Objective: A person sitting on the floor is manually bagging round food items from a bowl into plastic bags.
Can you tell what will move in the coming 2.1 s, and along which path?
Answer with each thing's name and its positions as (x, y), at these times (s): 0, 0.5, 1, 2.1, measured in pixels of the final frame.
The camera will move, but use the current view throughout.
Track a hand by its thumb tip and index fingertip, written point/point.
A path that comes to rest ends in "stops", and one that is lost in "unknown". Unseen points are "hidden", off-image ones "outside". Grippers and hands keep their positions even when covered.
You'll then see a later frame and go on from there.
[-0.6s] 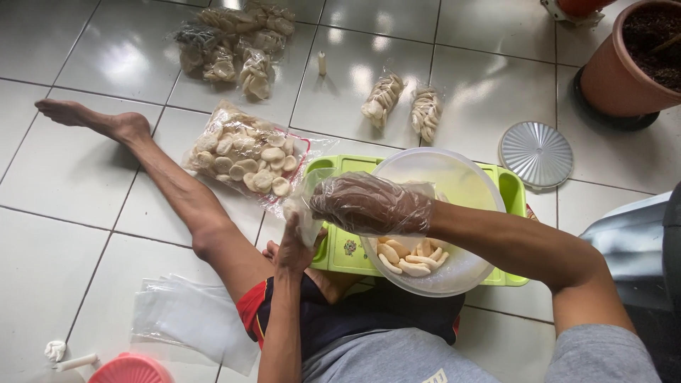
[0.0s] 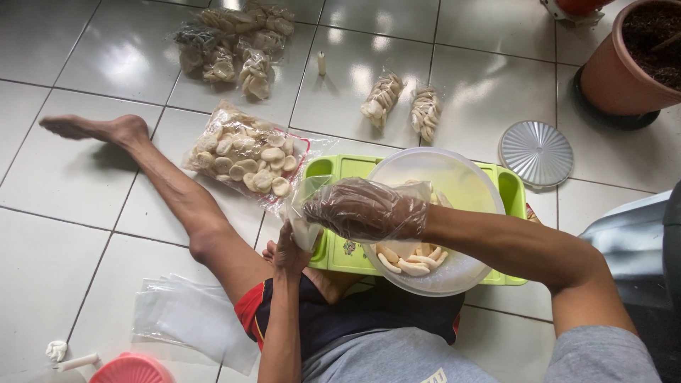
right hand: (322, 217)/(311, 211) (329, 211)/(314, 207) (324, 214)/(300, 202) (307, 213)/(302, 189)

